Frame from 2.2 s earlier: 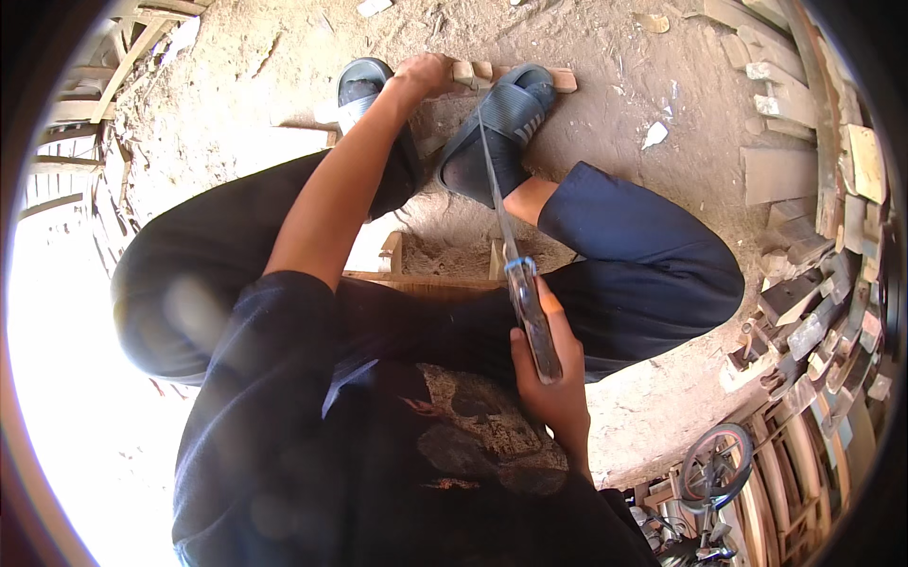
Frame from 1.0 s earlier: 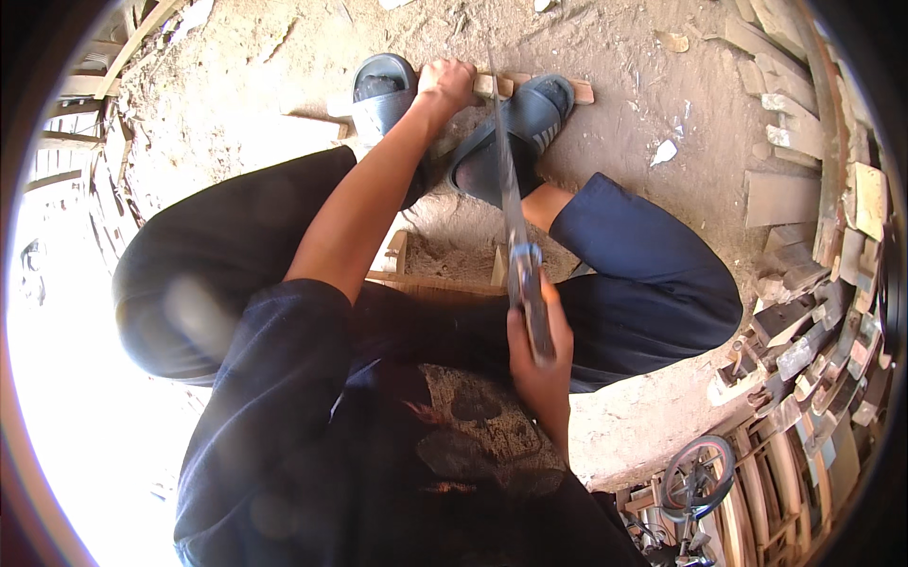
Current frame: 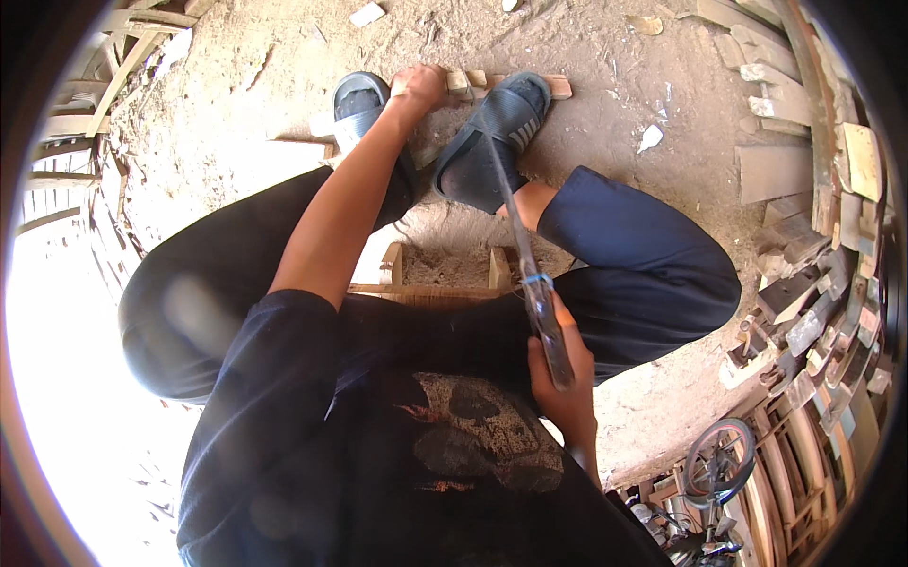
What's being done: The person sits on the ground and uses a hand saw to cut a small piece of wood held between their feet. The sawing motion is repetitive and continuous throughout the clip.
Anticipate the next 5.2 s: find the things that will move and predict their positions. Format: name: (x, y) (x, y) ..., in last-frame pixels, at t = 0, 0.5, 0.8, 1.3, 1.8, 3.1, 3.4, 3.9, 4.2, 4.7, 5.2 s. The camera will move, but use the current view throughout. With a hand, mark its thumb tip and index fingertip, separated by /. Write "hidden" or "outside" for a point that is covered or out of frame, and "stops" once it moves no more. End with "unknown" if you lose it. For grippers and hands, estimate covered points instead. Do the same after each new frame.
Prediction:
hand saw with blue band: (529, 264) (531, 270) (530, 263) (512, 260) (511, 196) (506, 239) (493, 180) (501, 209) (493, 164) (507, 201) (531, 283)
left hand: (461, 106)/(438, 84) (461, 105)/(438, 84) (455, 110)/(439, 87) (441, 92)/(438, 87) (443, 93)/(441, 86) (439, 92)/(435, 84) (443, 95)/(436, 83) (440, 93)/(433, 85) (445, 97)/(436, 87) (460, 104)/(441, 88) (470, 104)/(442, 84)
right hand: (543, 337)/(559, 288) (542, 355)/(554, 306) (541, 335)/(557, 280) (518, 341)/(532, 297) (513, 281)/(528, 241) (510, 310)/(523, 269) (496, 249)/(509, 207) (500, 265)/(517, 229) (494, 230)/(507, 192) (516, 284)/(529, 241) (541, 373)/(559, 323)

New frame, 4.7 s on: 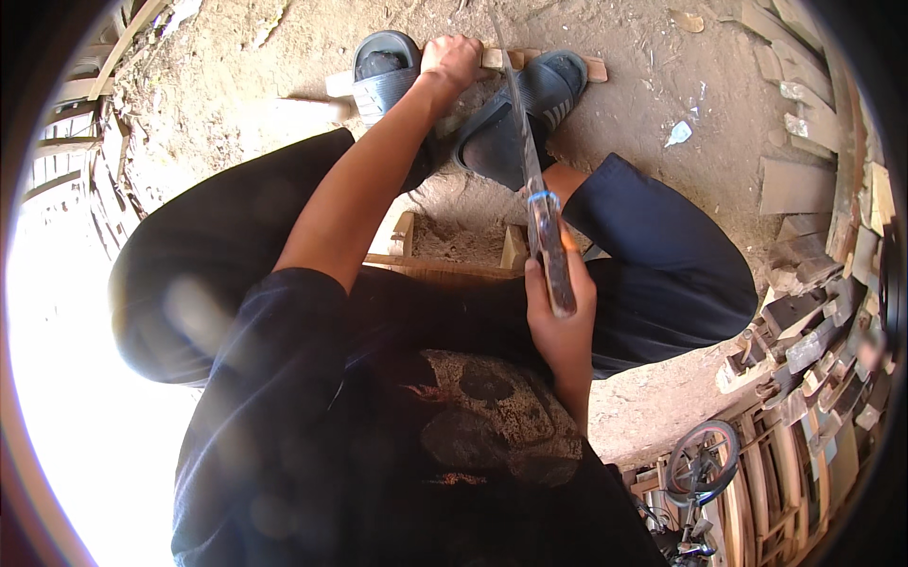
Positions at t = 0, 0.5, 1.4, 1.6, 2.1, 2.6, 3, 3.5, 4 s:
hand saw with blue band: (536, 184) (557, 276) (551, 209) (545, 236) (548, 221) (538, 264) (544, 227) (551, 213) (539, 218)
right hand: (537, 273)/(554, 229) (558, 370)/(582, 320) (551, 297)/(566, 260) (546, 328)/(568, 280) (549, 309)/(565, 270) (534, 345)/(557, 298) (539, 309)/(564, 264) (539, 301)/(569, 250) (536, 320)/(572, 249)

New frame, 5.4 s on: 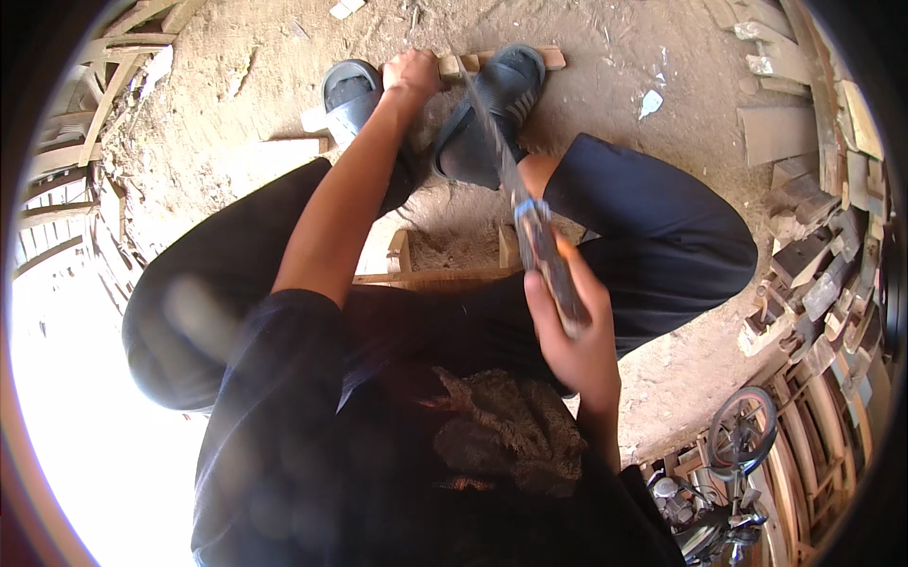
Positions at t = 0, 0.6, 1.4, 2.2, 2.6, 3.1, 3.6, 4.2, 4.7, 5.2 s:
hand saw with blue band: (522, 196) (520, 198) (522, 199) (537, 239) (543, 252) (525, 207) (525, 242) (515, 182) (638, 239) (554, 108)
left hand: (454, 83)/(426, 64) (447, 86)/(424, 65) (448, 87)/(427, 66) (445, 86)/(424, 63) (430, 75)/(421, 64) (445, 79)/(423, 64) (441, 83)/(420, 64) (452, 82)/(422, 61) (448, 79)/(436, 52) (447, 76)/(432, 53)
right hand: (536, 295)/(548, 244) (532, 286)/(545, 231) (536, 297)/(546, 246) (556, 332)/(570, 273) (565, 346)/(578, 286) (543, 301)/(553, 246) (532, 337)/(545, 277) (520, 290)/(532, 233) (662, 373)/(665, 303) (584, 190)/(590, 153)

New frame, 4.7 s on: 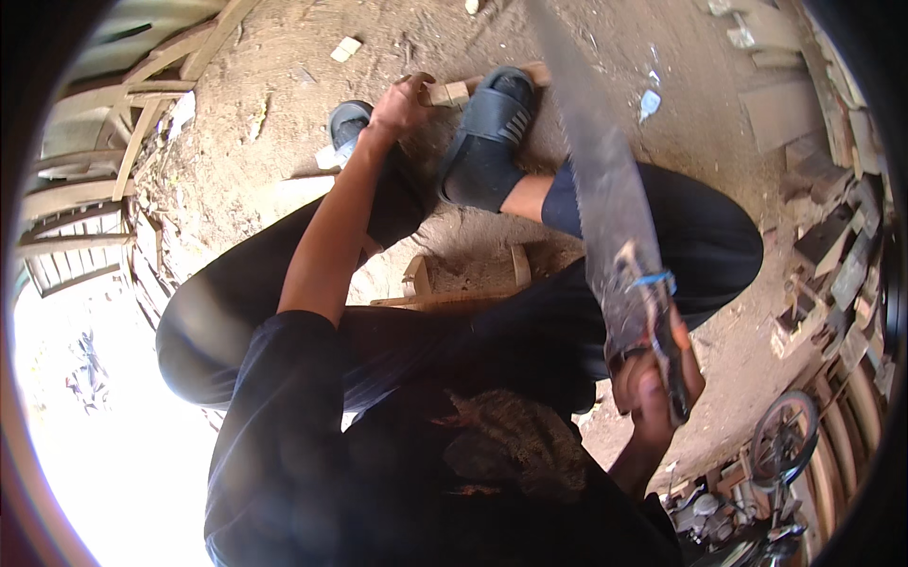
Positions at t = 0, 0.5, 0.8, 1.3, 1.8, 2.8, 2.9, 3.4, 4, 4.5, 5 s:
hand saw with blue band: (620, 241) (531, 124) (531, 133) (519, 166) (507, 202) (506, 228) (509, 252) (507, 260) (508, 215) (515, 243) (505, 231)
right hand: (653, 378)/(659, 305) (570, 200)/(573, 163) (566, 199)/(571, 160) (549, 244)/(557, 200) (532, 282)/(541, 243) (530, 322)/(537, 274) (536, 336)/(543, 286) (520, 342)/(534, 285) (533, 305)/(542, 256) (540, 322)/(546, 271) (523, 303)/(531, 256)

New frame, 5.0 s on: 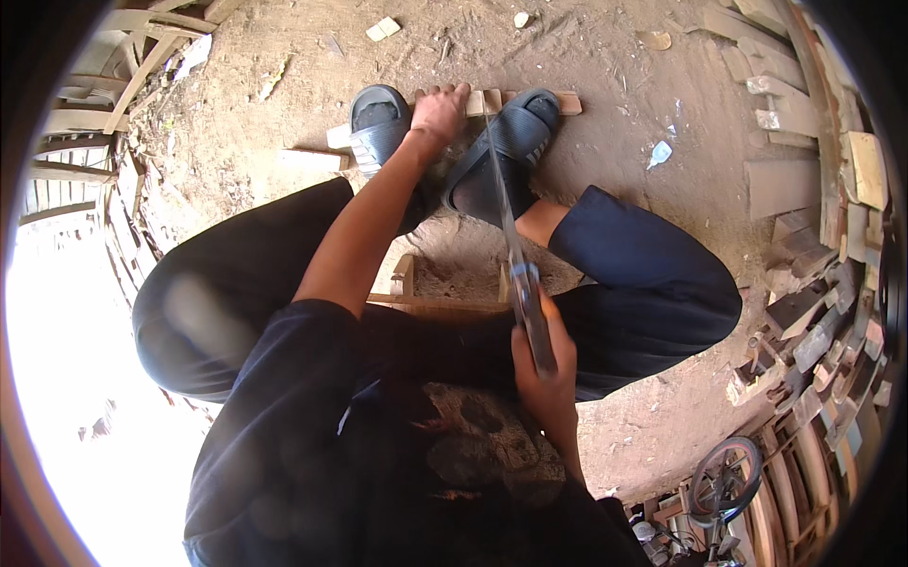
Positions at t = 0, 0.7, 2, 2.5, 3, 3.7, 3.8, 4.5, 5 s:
hand saw with blue band: (516, 252) (516, 252) (522, 236) (526, 279) (521, 257) (537, 271) (531, 236) (530, 246) (523, 255)
right hand: (522, 323)/(537, 281) (523, 318)/(538, 276) (533, 331)/(545, 284) (533, 356)/(550, 304) (535, 344)/(550, 290) (545, 351)/(557, 303) (547, 331)/(555, 288) (540, 339)/(552, 293) (530, 335)/(546, 291)

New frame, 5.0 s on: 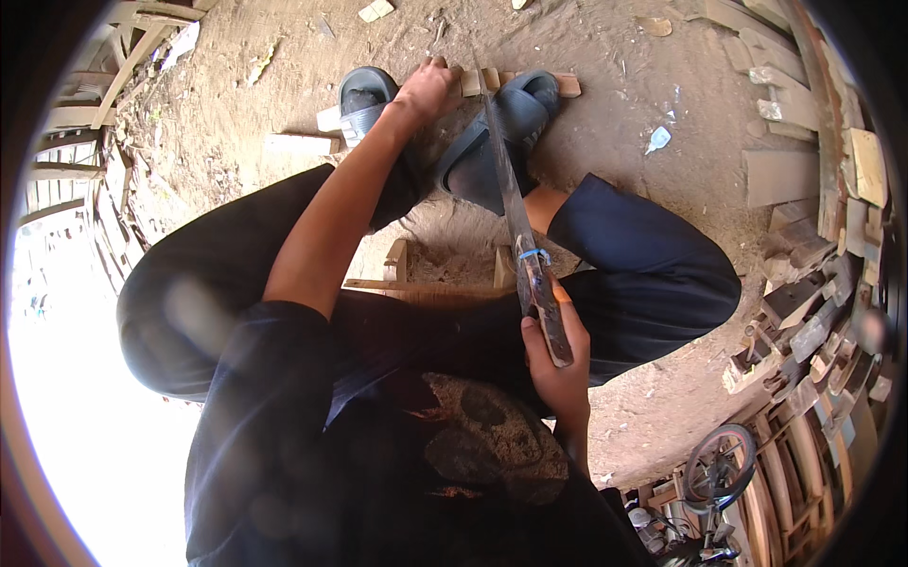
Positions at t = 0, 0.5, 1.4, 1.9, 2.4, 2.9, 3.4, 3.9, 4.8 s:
hand saw with blue band: (524, 238) (517, 226) (526, 264) (523, 209) (520, 221) (508, 227) (493, 197) (504, 227) (515, 212)
right hand: (531, 322)/(547, 276) (516, 320)/(536, 266) (533, 337)/(549, 286) (531, 310)/(543, 259) (524, 302)/(542, 252) (510, 300)/(531, 249) (489, 278)/(509, 231) (509, 309)/(525, 260) (528, 304)/(547, 247)

